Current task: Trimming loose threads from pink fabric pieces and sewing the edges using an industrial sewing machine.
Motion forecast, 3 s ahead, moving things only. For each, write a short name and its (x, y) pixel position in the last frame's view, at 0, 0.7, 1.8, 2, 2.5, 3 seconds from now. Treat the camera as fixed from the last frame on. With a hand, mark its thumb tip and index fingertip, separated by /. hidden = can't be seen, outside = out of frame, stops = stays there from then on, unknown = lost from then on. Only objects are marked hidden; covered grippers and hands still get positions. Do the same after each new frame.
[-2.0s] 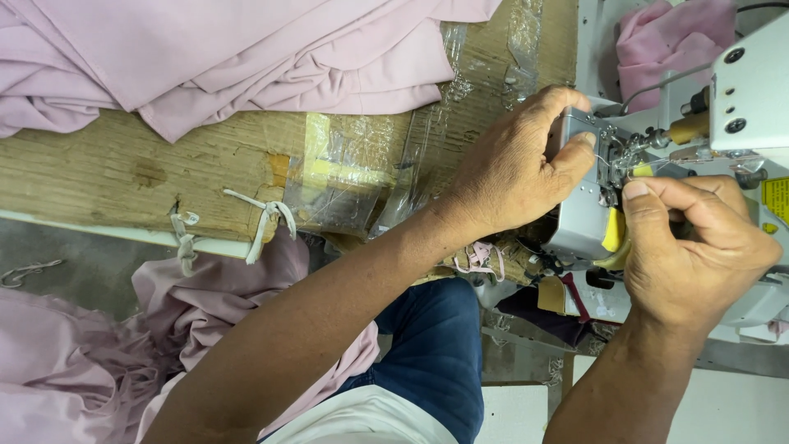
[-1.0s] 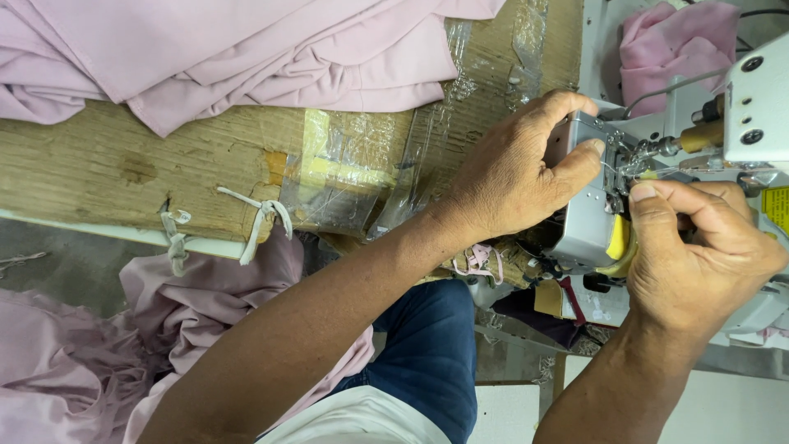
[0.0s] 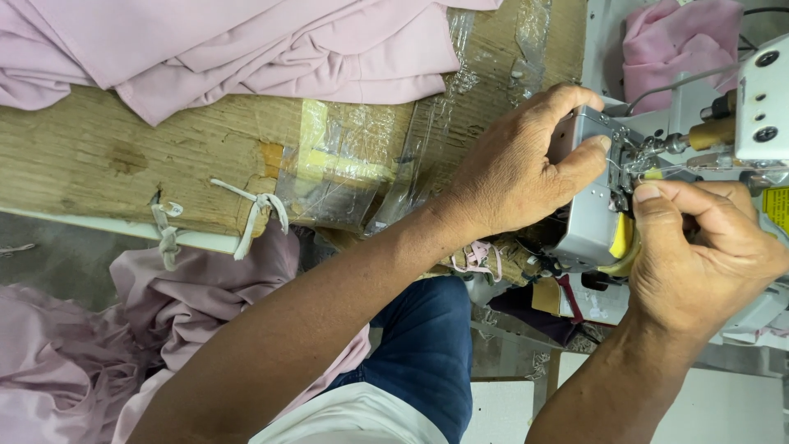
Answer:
white sewing thread: (625, 174) (626, 173) (626, 175) (627, 177) (598, 311) (528, 431)
left hand: (599, 150)/(601, 115) (597, 149)/(598, 118) (597, 151)/(599, 117) (600, 146)/(592, 82) (566, 370)/(592, 381) (485, 400)/(505, 395)
right hand: (642, 186)/(653, 180) (647, 183)/(655, 180) (649, 186)/(652, 183) (645, 183)/(656, 187) outside outside

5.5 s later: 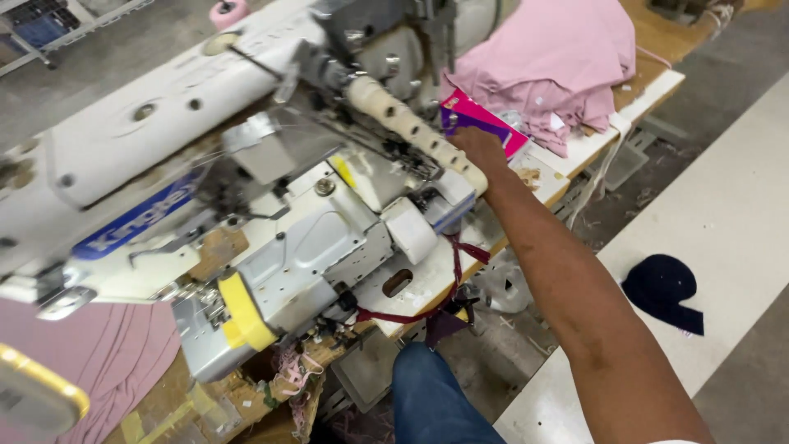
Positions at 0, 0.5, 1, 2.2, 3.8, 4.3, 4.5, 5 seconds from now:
blue-handled scissors: hidden (647, 236) (442, 384) (315, 357) outside stops
white sewing thread: hidden hidden (204, 386) outside hidden hidden hidden hidden
right hand: (447, 154)/(449, 149) (605, 234)/(610, 233) (435, 427)/(436, 392) (324, 393)/(334, 381) (335, 420)/(327, 374) unknown

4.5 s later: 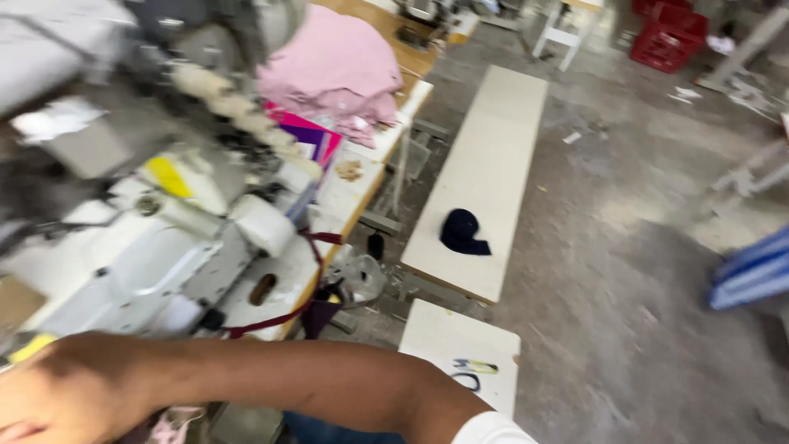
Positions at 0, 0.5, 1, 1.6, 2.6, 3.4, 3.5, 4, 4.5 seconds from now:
white sewing thread: hidden hidden (43, 387) (62, 367) (60, 355) (69, 341) stops
right hand: (22, 440)/(30, 430) (45, 431)/(54, 431) (52, 376)/(52, 375) (71, 351)/(60, 360) (69, 346)/(63, 349) (82, 332)/(75, 332) stops

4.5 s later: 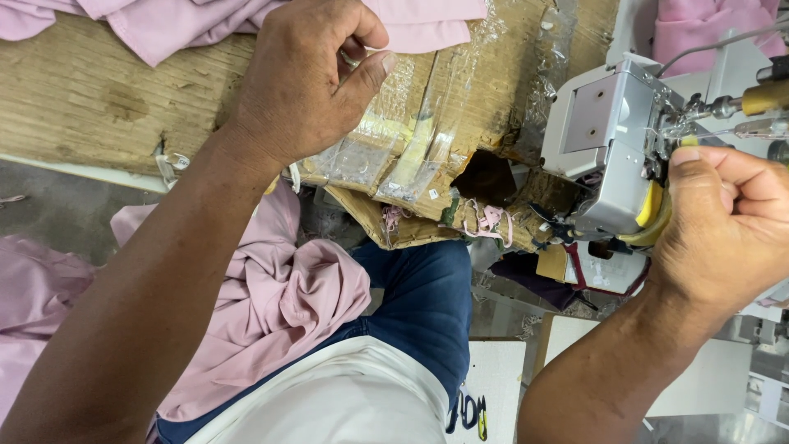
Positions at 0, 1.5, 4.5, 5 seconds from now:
pink fabric garment: (286, 298) (286, 298) (286, 298) (240, 304)
left hand: (384, 61)/(374, 57) (644, 140)/(647, 135) (472, 166)/(418, 186) (303, 331)/(292, 319)

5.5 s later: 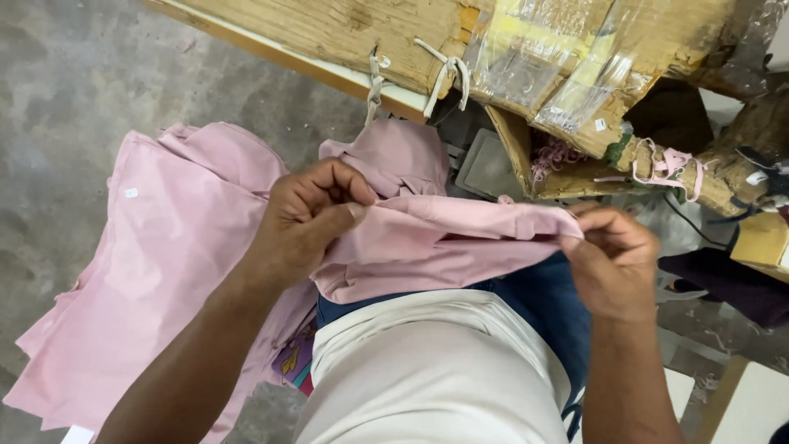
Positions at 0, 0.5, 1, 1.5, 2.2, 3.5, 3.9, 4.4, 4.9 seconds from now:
pink fabric garment: (413, 234) (411, 236) (412, 234) (420, 233) (422, 234) (402, 225) (422, 220) (435, 224) (439, 218)
left hand: (361, 206)/(371, 204) (471, 291)/(467, 231) (499, 262)/(458, 274) (495, 255)/(498, 262) (473, 252)/(476, 275) (486, 242)/(497, 236) (512, 224)/(525, 220) (538, 217)/(551, 219) (560, 222)/(558, 230)
right hand: (564, 242)/(571, 229) (559, 284)/(569, 276) (570, 274)/(572, 262) (562, 303)/(546, 278) (543, 298)/(531, 280) (592, 214)/(580, 220) (617, 230)/(626, 226) (572, 231)/(579, 220) (582, 233)/(585, 225)

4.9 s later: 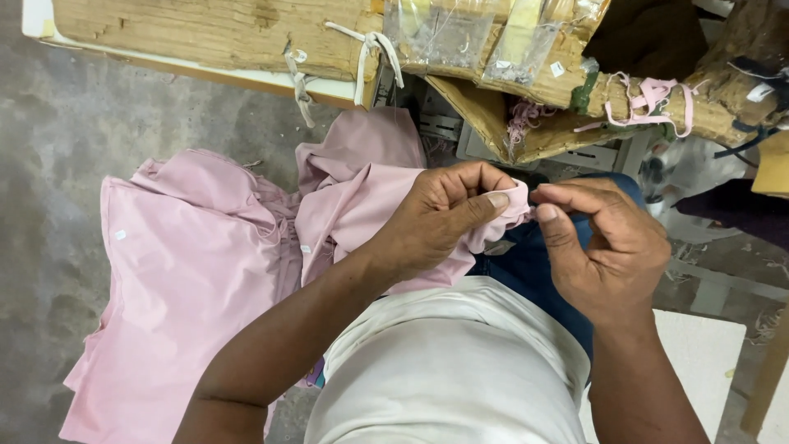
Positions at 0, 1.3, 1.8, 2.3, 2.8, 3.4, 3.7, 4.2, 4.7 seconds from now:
pink fabric garment: (382, 216) (379, 214) (382, 216) (360, 211) (374, 212) (380, 227) (359, 222) (359, 219) (366, 219)
left hand: (508, 198)/(514, 205) (511, 225)/(519, 222) (504, 228)/(511, 234) (432, 225)/(447, 228) (465, 253)/(498, 238) (452, 217)/(452, 225) (467, 219)/(470, 202) (486, 229)/(491, 224) (464, 254)/(476, 258)
right hand: (541, 203)/(545, 193) (534, 210)/(536, 224) (556, 226)/(551, 233) (566, 202)/(566, 215) (487, 234)/(491, 215) (546, 222)/(537, 243) (539, 216)/(520, 236) (520, 223)/(519, 252) (533, 217)/(527, 252)

